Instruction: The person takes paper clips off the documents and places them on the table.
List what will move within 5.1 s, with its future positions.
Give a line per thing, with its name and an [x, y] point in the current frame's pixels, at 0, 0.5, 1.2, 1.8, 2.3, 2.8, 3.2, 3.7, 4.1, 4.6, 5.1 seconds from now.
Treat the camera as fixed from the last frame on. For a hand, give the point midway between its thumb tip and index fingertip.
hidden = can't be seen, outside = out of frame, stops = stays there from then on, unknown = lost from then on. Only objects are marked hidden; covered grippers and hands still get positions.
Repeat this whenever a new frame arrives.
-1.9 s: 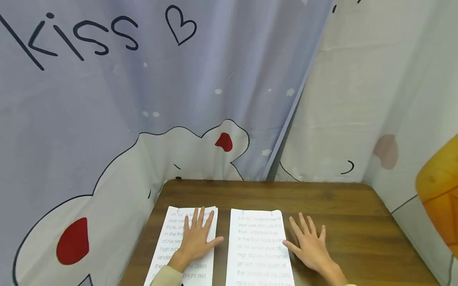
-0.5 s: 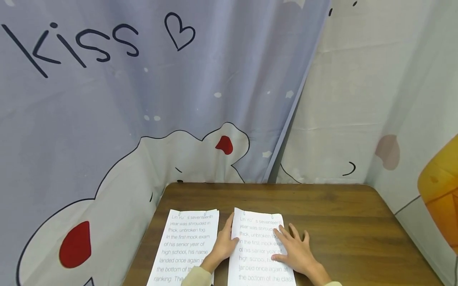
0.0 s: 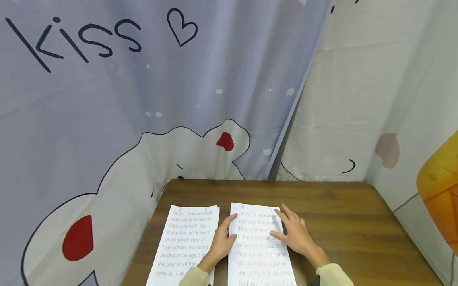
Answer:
green paper clip: [270, 210] [270, 210] [275, 213] [275, 212] [280, 204] [289, 214] [294, 222] [293, 228] stops
right hand: [269, 219] [270, 206] [271, 211] [272, 210] [276, 203] [285, 208] [291, 218] [290, 224] [290, 224] [288, 214] [273, 197]

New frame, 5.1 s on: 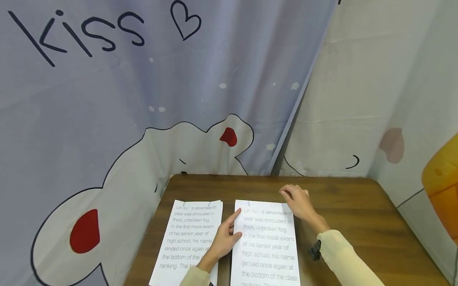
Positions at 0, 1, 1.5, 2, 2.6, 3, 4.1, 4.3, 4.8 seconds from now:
blue paper clip: [248, 203] [250, 203] [252, 203] [255, 198] [264, 196] [275, 197] [303, 211] [303, 217] [301, 222]
right hand: [276, 192] [247, 201] [249, 200] [252, 195] [260, 194] [270, 196] [299, 209] [299, 214] [297, 219]

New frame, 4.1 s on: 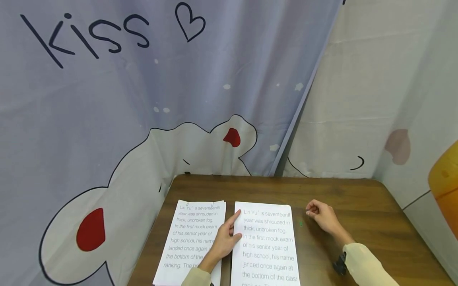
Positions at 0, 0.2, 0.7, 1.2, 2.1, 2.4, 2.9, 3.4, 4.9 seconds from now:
blue paper clip: [307, 211] [306, 217] [305, 223] stops
left hand: [239, 221] [239, 221] [239, 222] [240, 222] [238, 226] [238, 226] [210, 216] [186, 220] [180, 224]
right hand: [303, 210] [303, 214] [301, 220] stops

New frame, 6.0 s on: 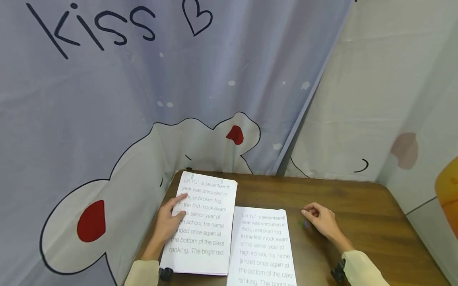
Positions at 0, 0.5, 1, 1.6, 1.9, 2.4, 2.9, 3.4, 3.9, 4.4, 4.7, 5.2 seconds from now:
stack of printed white paper: [202, 222] [217, 221] [240, 230] [257, 236] [260, 237] [259, 238] [260, 238] [261, 238] [262, 240] [261, 240] [260, 241] [257, 239]
blue paper clip: [221, 181] [221, 181] [221, 181] [221, 181] [277, 198] [280, 199] [281, 199] [281, 199] [283, 200] [281, 198] [286, 194] [297, 202]
left hand: [184, 201] [196, 202] [217, 208] [232, 214] [235, 216] [237, 216] [238, 216] [239, 217] [239, 218] [239, 219] [238, 219] [234, 218]
right hand: [299, 209] [293, 205] [286, 198] [275, 186] [271, 193] [272, 195] [273, 194] [273, 195] [274, 195] [275, 193] [280, 189] [293, 198]

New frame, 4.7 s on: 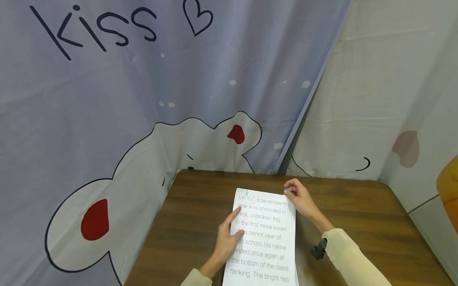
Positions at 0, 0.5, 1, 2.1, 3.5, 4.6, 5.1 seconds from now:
stack of printed white paper: [262, 239] [259, 238] [260, 238] [261, 240] [272, 240] stops
blue paper clip: [286, 191] [299, 199] [311, 212] [310, 222] hidden hidden hidden
green paper clip: [247, 192] [247, 192] [247, 192] [247, 192] [247, 192] [256, 196] [256, 194]
left hand: [239, 218] [236, 217] [236, 217] [238, 219] [248, 218] stops
right hand: [281, 188] [295, 197] [306, 212] [306, 220] [273, 183] [254, 194] [254, 192]

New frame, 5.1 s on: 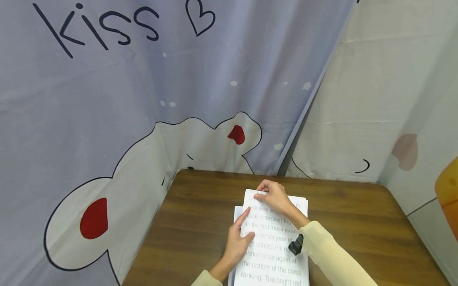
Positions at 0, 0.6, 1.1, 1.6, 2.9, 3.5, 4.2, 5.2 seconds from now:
stack of printed white paper: [273, 240] [273, 241] [273, 242] [272, 240] [268, 239] [264, 239] [260, 237] [259, 236]
green paper clip: [256, 194] [255, 191] [257, 188] [268, 185] [294, 189] [306, 196] [315, 209] [315, 224]
left hand: [249, 219] [249, 220] [249, 220] [248, 220] [244, 219] [240, 218] [237, 217] [235, 217]
right hand: [253, 193] [252, 190] [255, 188] [264, 184] [289, 189] [301, 197] [310, 208] [310, 222]

